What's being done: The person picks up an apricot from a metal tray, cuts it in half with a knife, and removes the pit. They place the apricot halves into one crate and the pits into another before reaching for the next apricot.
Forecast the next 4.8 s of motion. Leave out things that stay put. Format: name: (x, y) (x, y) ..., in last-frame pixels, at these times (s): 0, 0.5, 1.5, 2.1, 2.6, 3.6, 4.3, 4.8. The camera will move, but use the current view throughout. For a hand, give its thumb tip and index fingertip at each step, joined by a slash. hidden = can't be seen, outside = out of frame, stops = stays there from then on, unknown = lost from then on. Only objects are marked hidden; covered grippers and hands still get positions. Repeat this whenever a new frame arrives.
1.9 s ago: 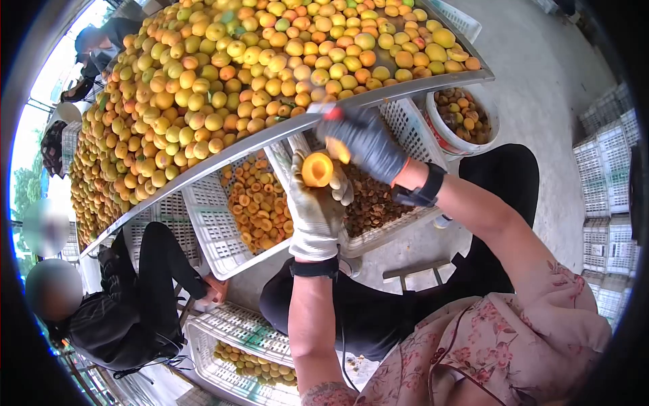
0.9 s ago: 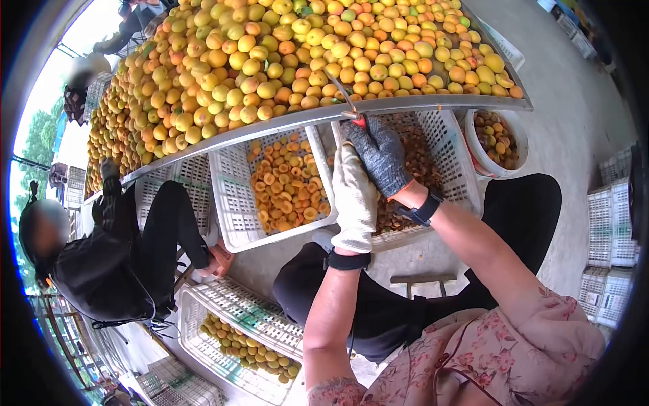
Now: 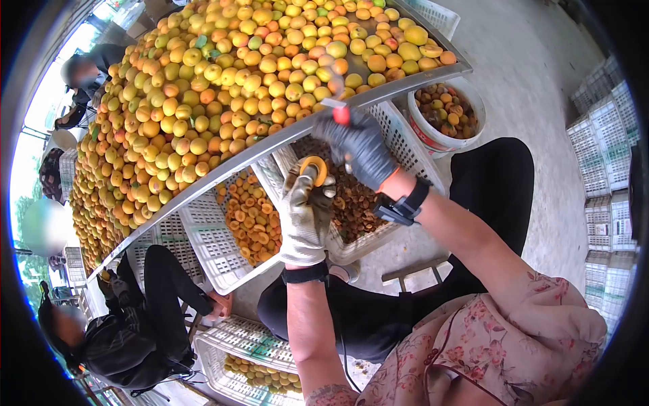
curved knife with red handle: (338, 104) (359, 79) (321, 106) (310, 176) (331, 130) (270, 37) (272, 184) (268, 192)
orange apricot half with pit: (313, 171) (323, 175) hidden (293, 184) hidden hidden hidden hidden
orange apricot: hidden hidden hidden hidden hidden (268, 66) (229, 190) (228, 190)
left hand: (308, 173)/(312, 161) (292, 167)/(319, 160) (278, 165)/(283, 150) (268, 179)/(288, 163) (251, 200)/(229, 193) (253, 173)/(256, 158) (218, 212)/(222, 180) (218, 205)/(224, 179)
right hand: (318, 131)/(320, 121) (330, 98)/(322, 99) (302, 135)/(294, 130) (312, 188)/(314, 163) (328, 153)/(331, 133) (273, 70)/(269, 62) (288, 193)/(281, 174) (284, 200)/(280, 189)

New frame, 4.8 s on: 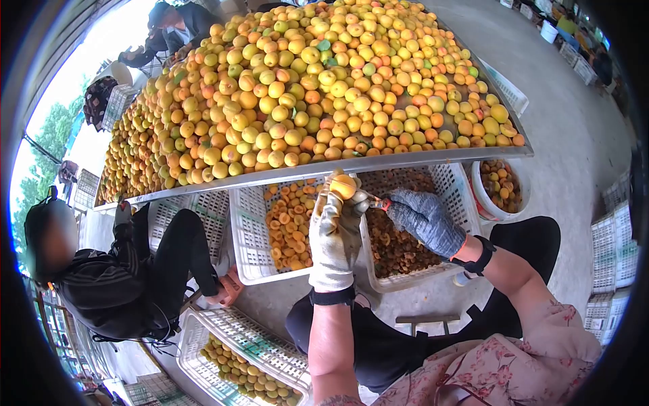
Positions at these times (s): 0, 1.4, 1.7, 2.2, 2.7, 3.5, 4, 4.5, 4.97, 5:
curved knife with red handle: (377, 202) (340, 200) (340, 206) (342, 198) (351, 207) (394, 178) (384, 172) (372, 171) (380, 151) (378, 153)
orange apricot: (343, 187) (325, 190) (326, 196) (329, 190) (330, 192) (373, 198) (369, 200) (363, 203) (379, 187) (376, 188)
hollow orange apricot half: hidden hidden hidden hidden hidden hidden hidden (362, 203) (272, 216) (272, 216)
left hand: (331, 196)/(339, 176) (311, 192)/(330, 194) (312, 196)/(331, 194) (316, 190)/(330, 182) (311, 193)/(332, 177) (357, 197)/(363, 190) (371, 193)/(368, 192) (342, 185)/(370, 176) (265, 229)/(277, 213) (271, 227)/(281, 213)
right hand: (392, 213)/(387, 203) (345, 211)/(347, 209) (346, 215)/(348, 210) (348, 211)/(347, 205) (355, 216)/(357, 208) (397, 198)/(390, 193) (378, 184)/(381, 178) (368, 184)/(371, 173) (381, 169)/(368, 163) (378, 170)/(365, 165)

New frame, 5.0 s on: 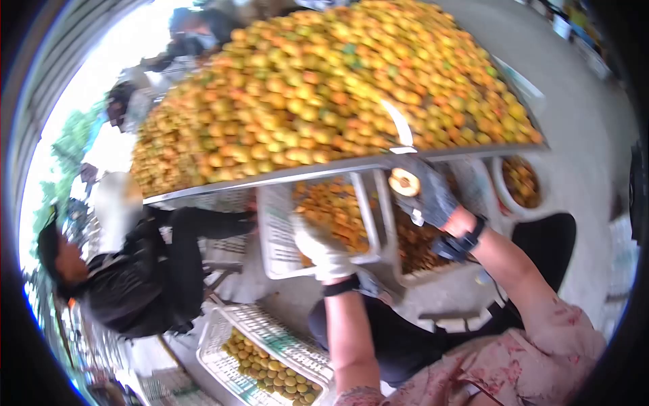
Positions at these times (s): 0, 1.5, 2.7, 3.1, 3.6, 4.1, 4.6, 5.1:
curved knife with red handle: (405, 149) (428, 134) (414, 138) (417, 137) (458, 128) (399, 81) (408, 99) (417, 165)
orange apricot: (404, 182) (391, 206) hidden hidden hidden hidden hidden hidden
yellow apricot: hidden hidden hidden hidden hidden hidden (401, 119) (393, 182)
left hand: (303, 221)/(312, 208) (366, 190)/(392, 185) (362, 191)/(372, 191) (368, 184)/(376, 185) (353, 199)/(323, 195) (410, 192)/(399, 186) (380, 175)/(390, 164) (381, 190)/(390, 171)
right hand: (405, 165)/(393, 161) (407, 142)/(401, 150) (395, 144)/(395, 154) (397, 141)/(399, 155) (444, 139)/(443, 139) (408, 90)/(406, 86) (410, 129)/(399, 107) (415, 195)/(416, 166)

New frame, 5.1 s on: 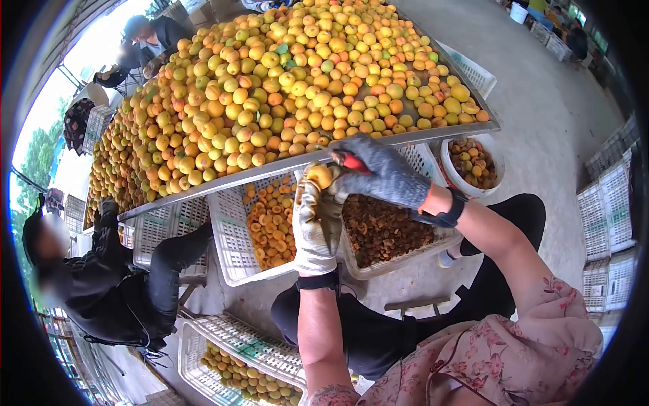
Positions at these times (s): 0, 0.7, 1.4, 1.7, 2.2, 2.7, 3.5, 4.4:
curved knife with red handle: (341, 156) (346, 198) (328, 187) (325, 194) (326, 188) (328, 197) (342, 160) (335, 138)
yellow apricot: (319, 177) (318, 182) (311, 176) (315, 184) (308, 179) (297, 181) hidden (335, 170)
left hand: (306, 186)/(317, 166) (310, 188)/(317, 173) (296, 180)/(312, 168) (295, 184)/(316, 176) (305, 180)/(314, 169) (285, 185)/(304, 170) (334, 186)/(331, 181) (267, 203)/(295, 193)
right hand: (342, 187)/(340, 157) (355, 205)/(352, 199) (335, 194)/(334, 195) (333, 198)/(334, 196) (336, 191)/(335, 195) (335, 208)/(333, 201) (337, 173)/(334, 171) (331, 166)/(323, 155)

